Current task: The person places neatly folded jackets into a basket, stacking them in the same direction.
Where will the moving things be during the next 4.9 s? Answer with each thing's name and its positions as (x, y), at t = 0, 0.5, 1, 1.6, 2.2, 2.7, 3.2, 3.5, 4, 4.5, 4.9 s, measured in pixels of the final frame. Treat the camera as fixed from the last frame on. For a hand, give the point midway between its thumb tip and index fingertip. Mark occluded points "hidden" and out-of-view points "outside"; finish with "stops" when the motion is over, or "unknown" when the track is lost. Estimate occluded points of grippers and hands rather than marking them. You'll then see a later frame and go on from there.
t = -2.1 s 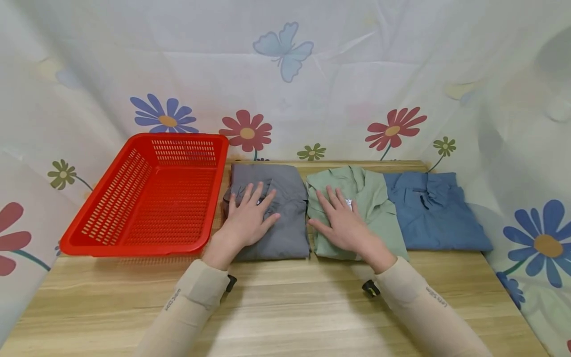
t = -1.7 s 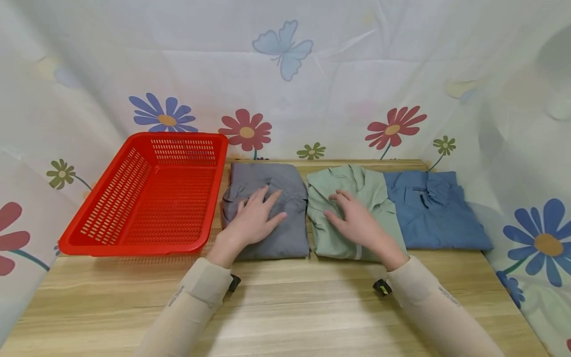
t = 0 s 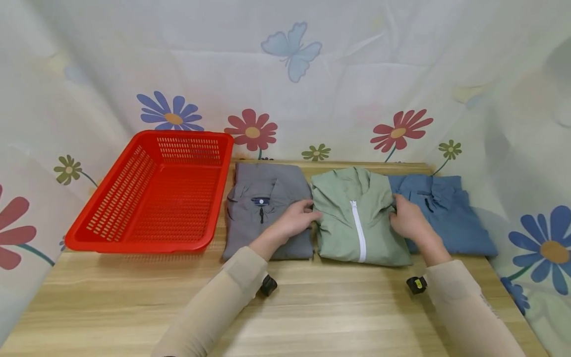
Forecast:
folded light green jacket: (357, 215) (356, 216) (356, 216) (356, 218) (354, 218) (350, 212) (325, 209) (311, 206) (279, 198) (253, 194) (234, 192)
left hand: (311, 205) (314, 202) (315, 202) (315, 205) (312, 202) (305, 199) (284, 201) (269, 197) (239, 183) (215, 180) (199, 179)
right hand: (384, 203) (379, 211) (377, 208) (376, 209) (380, 203) (376, 197) (352, 190) (336, 184) (310, 175) (285, 170) (269, 170)

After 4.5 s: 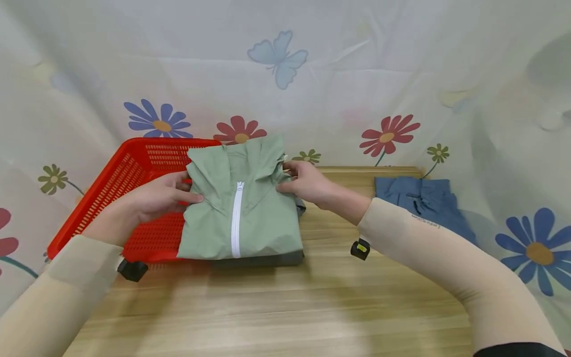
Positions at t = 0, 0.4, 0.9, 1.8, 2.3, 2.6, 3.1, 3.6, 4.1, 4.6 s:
folded light green jacket: (240, 200) (221, 198) (204, 198) (180, 195) (166, 197) (161, 197) (156, 206) stops
folded gray jacket: (263, 259) (263, 259) (263, 259) (263, 259) (263, 259) (263, 259) (263, 259) (263, 259) (260, 217) (274, 218)
left hand: (203, 186) (187, 186) (173, 183) (153, 182) (141, 182) (133, 181) unknown
right hand: (273, 176) (257, 176) (242, 176) (216, 175) (205, 176) (201, 178) (207, 182) (234, 205) (255, 212) (268, 214)

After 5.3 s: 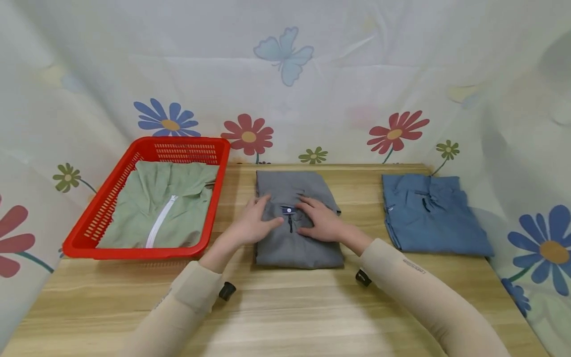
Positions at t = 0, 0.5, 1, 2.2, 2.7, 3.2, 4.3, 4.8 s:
folded gray jacket: (296, 219) (297, 220) (297, 221) (292, 224) (294, 224) (294, 222) (279, 213) (262, 206)
left hand: (271, 205) (262, 199) (256, 199) (255, 204) (257, 200) (259, 197) (244, 185) (224, 179)
right hand: (290, 216) (321, 199) (319, 209) (314, 209) (316, 204) (315, 200) (300, 185) (285, 176)

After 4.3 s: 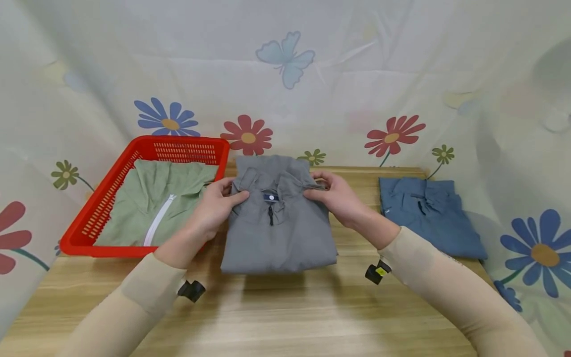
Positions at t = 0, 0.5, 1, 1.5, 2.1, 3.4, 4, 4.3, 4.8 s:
folded gray jacket: (277, 213) (261, 205) (243, 203) (226, 204) (204, 202) (166, 199) stops
left hand: (244, 184) (224, 179) (208, 176) (192, 180) (168, 179) (135, 176) (134, 173) (165, 178) (215, 191)
right hand: (299, 186) (285, 176) (270, 175) (254, 176) (238, 180) (234, 194) (274, 201) (299, 198) (358, 185)

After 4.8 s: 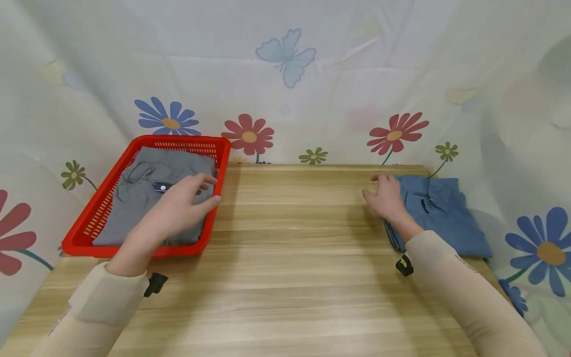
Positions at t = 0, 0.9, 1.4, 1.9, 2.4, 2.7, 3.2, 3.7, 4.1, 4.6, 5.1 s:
folded blue jacket: (433, 216) (404, 215) (346, 221) (346, 221) (340, 222) (321, 228) (308, 230) stops
left hand: (215, 191) (266, 235) (272, 247) (276, 245) (276, 233) (272, 221) (260, 209) (262, 207) (260, 205) (261, 205) (264, 208)
right hand: (360, 184) (365, 198) (320, 196) (365, 188) (359, 201) (345, 204) (334, 208) (333, 207) (331, 204) (330, 203) (328, 200)

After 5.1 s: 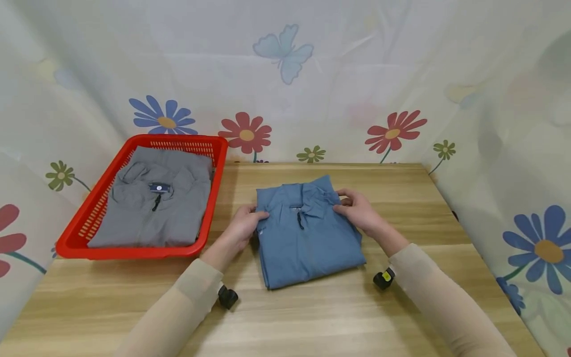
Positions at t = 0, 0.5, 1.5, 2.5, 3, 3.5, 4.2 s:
folded blue jacket: (306, 232) (300, 229) (279, 224) (259, 207) (239, 199) (218, 198) (190, 197)
left hand: (263, 207) (253, 202) (237, 191) (220, 170) (200, 162) (180, 161) (155, 161)
right hand: (327, 199) (320, 193) (307, 192) (294, 178) (278, 170) (262, 172) (239, 175)

